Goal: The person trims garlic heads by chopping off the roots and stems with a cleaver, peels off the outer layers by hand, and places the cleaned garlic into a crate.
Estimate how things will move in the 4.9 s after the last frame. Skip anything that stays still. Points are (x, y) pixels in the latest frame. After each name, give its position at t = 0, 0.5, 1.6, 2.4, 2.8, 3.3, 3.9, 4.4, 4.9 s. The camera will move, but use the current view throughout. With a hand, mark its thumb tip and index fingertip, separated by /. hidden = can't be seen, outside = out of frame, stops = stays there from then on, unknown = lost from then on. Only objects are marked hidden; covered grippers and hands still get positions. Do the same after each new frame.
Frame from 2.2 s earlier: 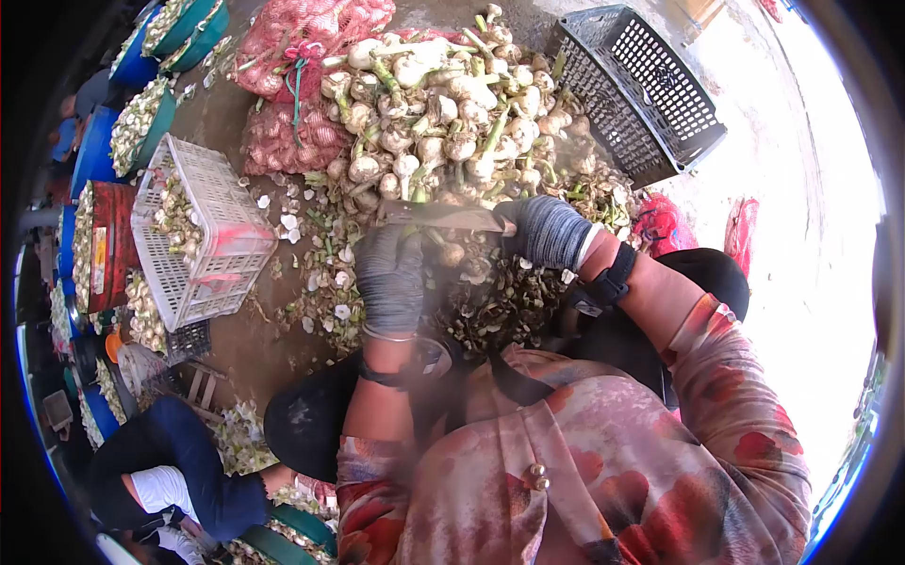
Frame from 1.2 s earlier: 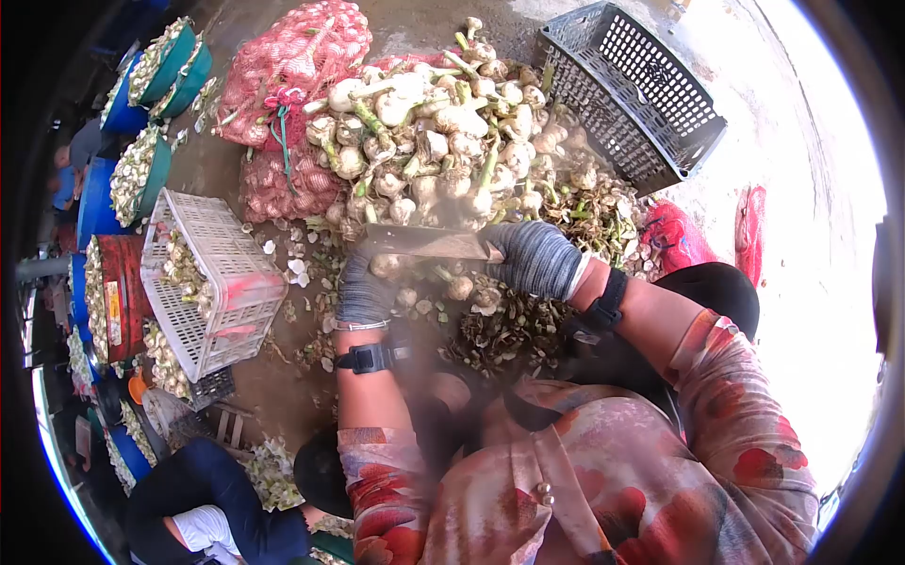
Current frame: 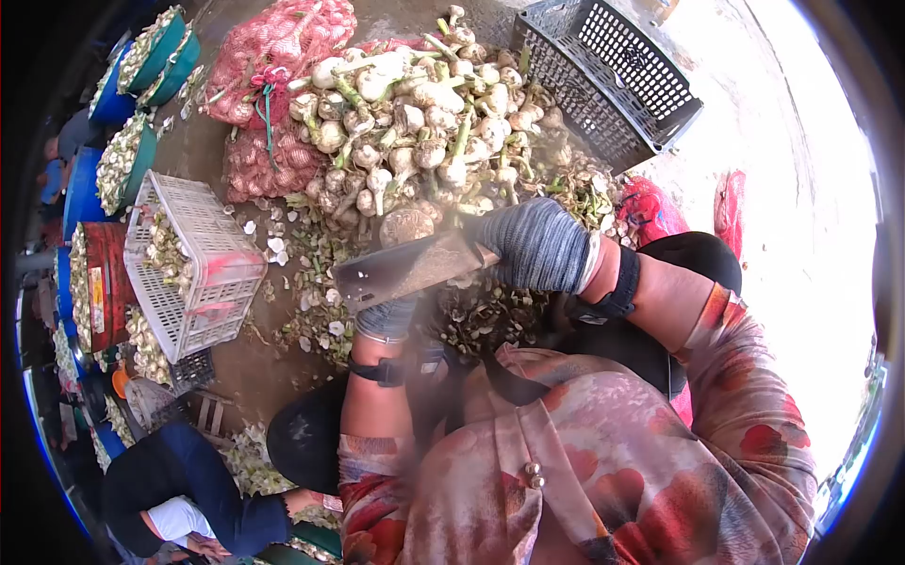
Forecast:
steel cleaver: (413, 267) (449, 190) (403, 223) (422, 258) (416, 155) (413, 228) (446, 162) (388, 224) (452, 183)
garlic head: (406, 227) (412, 263) hidden hidden hidden hidden hidden hidden hidden
garlic head: hidden hidden (384, 198) (406, 235) (428, 234) (387, 250) hidden hidden hidden
garlic head: hidden hidden hidden hidden hidden hidden (333, 178) (368, 207) (389, 251)
left hand: (424, 262)/(416, 237) (442, 272)/(415, 232) (406, 222)/(386, 182) (431, 257)/(423, 238) (440, 233)/(411, 208) (387, 243)/(383, 231) (341, 193)/(328, 168) (373, 228)/(370, 210) (424, 257)/(393, 220)
right hand: (487, 258)/(478, 237) (499, 210)/(499, 201) (473, 227)/(469, 215) (490, 244)/(476, 225) (429, 228)/(443, 238) (467, 244)/(477, 225) (478, 196)/(488, 191) (451, 231)/(452, 211) (488, 203)/(501, 196)

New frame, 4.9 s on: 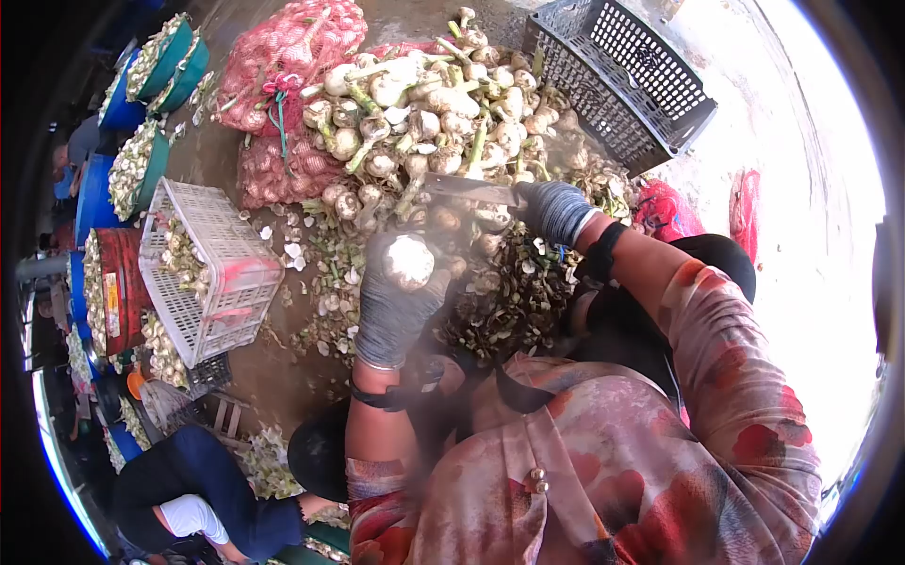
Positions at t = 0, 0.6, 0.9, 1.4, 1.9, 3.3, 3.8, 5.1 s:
steel cleaver: (470, 191) (406, 263) (449, 204) (447, 203) (416, 204) (414, 201) (343, 226) (365, 283)
garlic head: (409, 263) (321, 268) (293, 270) hidden hidden hidden hidden hidden
partly filled red mesh bag: hidden hidden hidden (265, 368) (265, 368) (265, 368) (357, 483) (322, 518)
left hand: (444, 269)/(413, 232) (367, 251)/(377, 240) (276, 266)/(283, 261) (396, 299)/(379, 300) (200, 271)/(175, 283) (285, 494)/(278, 491) (340, 479)/(336, 486) (267, 506)/(260, 499)
right hand: (506, 211)/(518, 203) (467, 272)/(464, 255) (482, 243)/(493, 240) (472, 252)/(485, 240) (456, 251)/(467, 244) (456, 262)/(471, 252) (406, 291)/(415, 275) (427, 346)/(431, 322)

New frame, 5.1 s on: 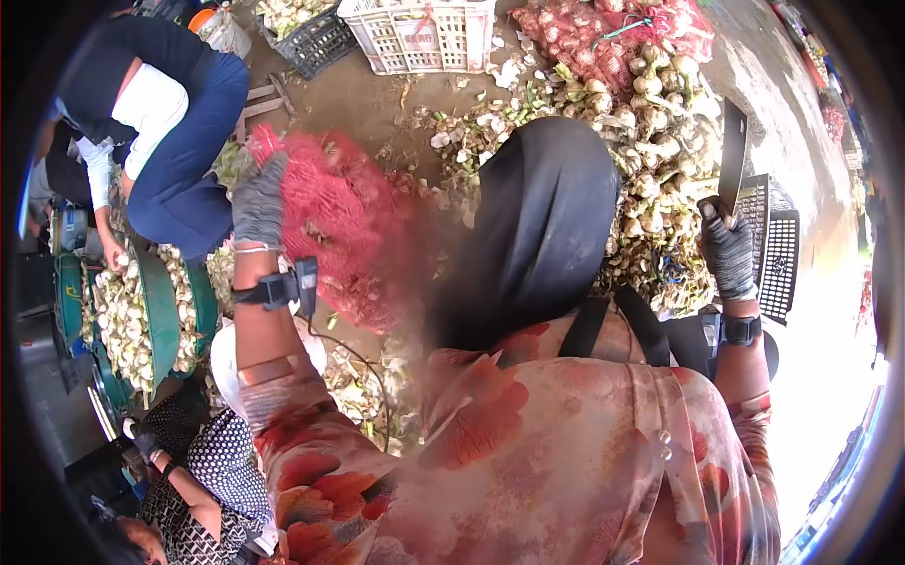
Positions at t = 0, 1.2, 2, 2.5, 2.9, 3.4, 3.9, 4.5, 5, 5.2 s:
steel cleaver: (731, 155) (756, 193) (683, 203) (711, 193) (717, 192) (678, 201) (783, 200) (704, 199) (718, 162) (727, 166)
partly filled red mesh bag: (339, 226) (386, 180) stops
garlic head: hidden (652, 185) (681, 178) (689, 185) (702, 198) (662, 173) hidden hidden hidden hidden
garlic head: hidden hidden hidden hidden hidden hidden (704, 157) (686, 176) (667, 194) (675, 173)
left hand: (273, 154)/(267, 145) (654, 201)/(653, 170) (676, 213)/(683, 168) (691, 217)/(696, 169) (716, 170)/(702, 169) (669, 182)/(665, 175) (700, 163)/(691, 152) (672, 222)/(677, 216) (693, 210)/(692, 187) (722, 202)/(711, 169)
right hand: (701, 211)/(704, 206) (747, 222)/(741, 228) (706, 249)/(705, 237) (710, 221)/(708, 227) (703, 207)/(708, 194) (694, 243)/(694, 243) (766, 223)/(757, 225) (715, 239)/(715, 239) (710, 202)/(701, 207) (698, 198)/(689, 204)

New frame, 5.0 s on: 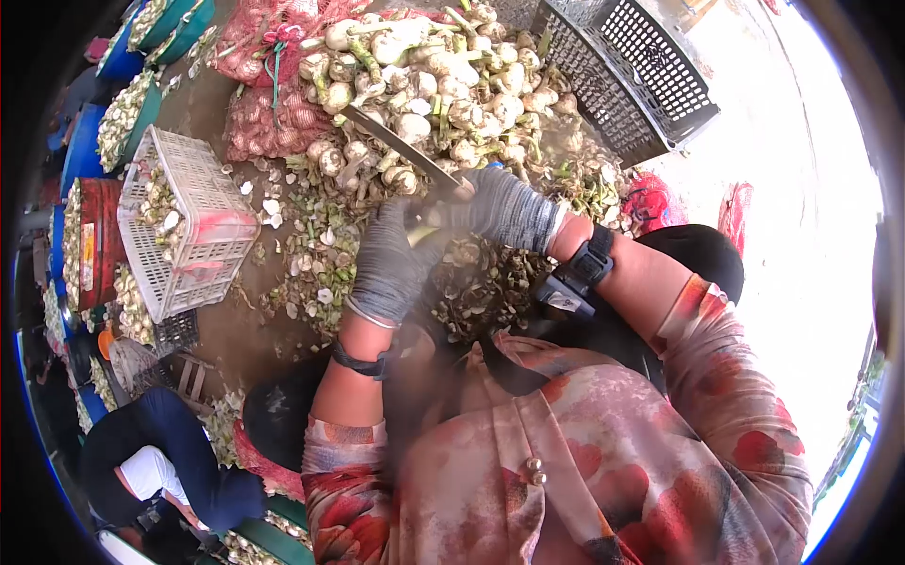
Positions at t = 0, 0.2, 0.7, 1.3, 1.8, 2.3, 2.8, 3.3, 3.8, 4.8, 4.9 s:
steel cleaver: (403, 148) (438, 107) (389, 244) (460, 114) (444, 133) (422, 228) (430, 113) (386, 240) (412, 258) (426, 255) (422, 256)
garlic head: (416, 226) (400, 198) (395, 207) (185, 237) hidden hidden hidden hidden hidden hidden hidden
garlic head: hidden hidden hidden hidden hidden (418, 254) (396, 204) (388, 202) (408, 224) stops
left hand: (440, 230)/(419, 201) (426, 225)/(397, 179) (406, 241)/(391, 205) (187, 242)/(203, 212) (444, 221)/(434, 209) (428, 242)/(424, 225) (417, 224)/(364, 189) (410, 242)/(406, 216) (408, 255)/(401, 234) (418, 261)/(421, 245) (429, 259)/(427, 239)
right hand: (432, 218)/(445, 212) (438, 200)/(447, 202) (472, 232)/(462, 217) (496, 157)/(512, 149) (483, 172)/(503, 164) (485, 231)/(481, 222) (433, 192)/(455, 188) (461, 228)/(457, 210) (482, 230)/(464, 215) (489, 228)/(469, 209) (486, 228)/(465, 205)

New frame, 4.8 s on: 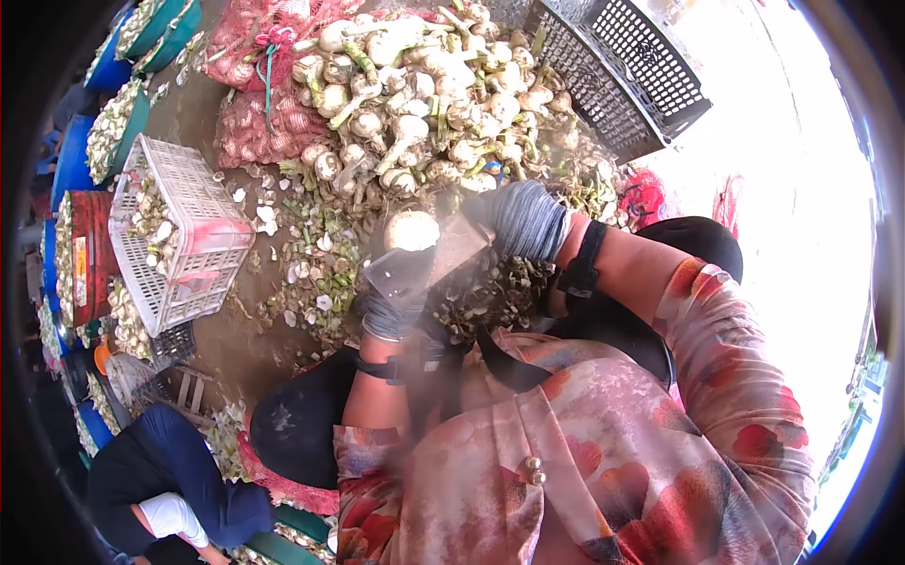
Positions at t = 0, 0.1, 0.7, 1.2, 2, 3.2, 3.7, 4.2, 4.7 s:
steel cleaver: (431, 258) (428, 259) (479, 84) (496, 103) (416, 166) (460, 164) (490, 53) (461, 98) (390, 252)
garlic head: (412, 233) (414, 233) (154, 280) hidden hidden hidden hidden hidden hidden
garlic head: hidden hidden hidden hidden (415, 222) (427, 258) hidden hidden hidden
garlic head: hidden hidden hidden hidden hidden (407, 125) (407, 125) (416, 123) (384, 209)
left hand: (423, 265)/(427, 248) (436, 262)/(433, 242) (149, 287)/(167, 238) (483, 216)/(479, 199) (423, 234)/(405, 207) (445, 255)/(428, 232) (173, 190)/(189, 161) (428, 138)/(394, 129) (396, 239)/(386, 211)
right hand: (494, 229)/(474, 210) (491, 229)/(470, 207) (509, 139)/(527, 135) (526, 154)/(536, 153) (443, 216)/(453, 199) (509, 188)/(509, 173) (504, 137)/(513, 132) (496, 150)/(504, 146) (478, 237)/(461, 221)

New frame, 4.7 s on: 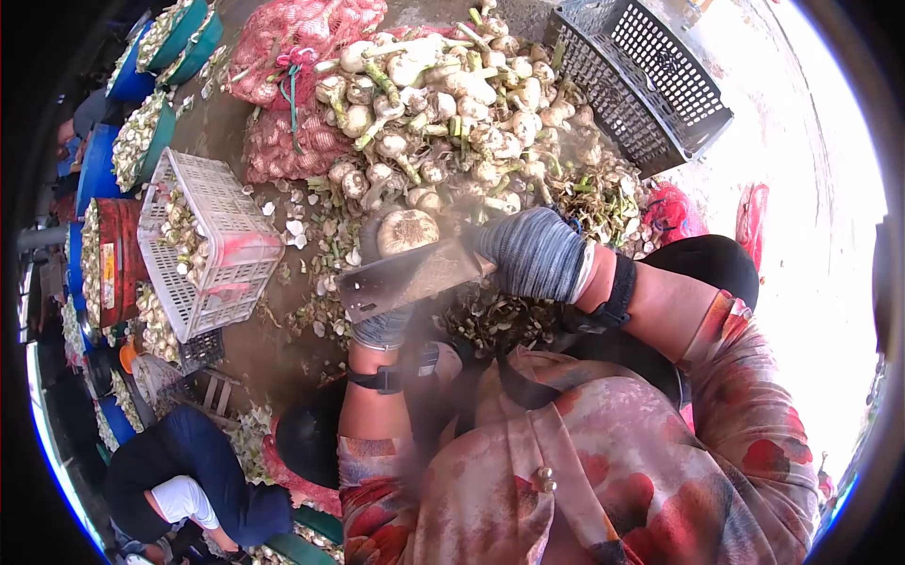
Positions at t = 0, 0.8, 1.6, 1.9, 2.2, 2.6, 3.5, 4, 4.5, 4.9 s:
steel cleaver: (413, 277) (458, 165) (423, 302) (435, 311) (466, 178) (405, 255) (488, 152) (500, 97) (432, 148) (430, 284)
garlic head: (407, 234) (395, 264) (419, 255) (423, 267) (418, 285) (427, 281) (173, 248) hidden hidden hidden
garlic head: hidden hidden hidden hidden hidden hidden hidden (353, 161) (444, 244) (434, 245)
left hand: (420, 262)/(410, 235) (425, 274)/(392, 241) (425, 293)/(399, 261) (373, 295)/(423, 275) (461, 313)/(415, 256) (434, 262)/(423, 223) (222, 185)/(235, 179) (372, 155)/(373, 153) (471, 254)/(451, 213) (460, 279)/(440, 250)
right hand: (497, 263)/(481, 248) (495, 198)/(509, 185) (505, 283)/(486, 263) (504, 274)/(486, 254) (508, 205)/(517, 200) (449, 287)/(446, 242) (504, 190)/(519, 196) (505, 153)/(509, 167) (455, 223)/(461, 212) (506, 277)/(489, 260)

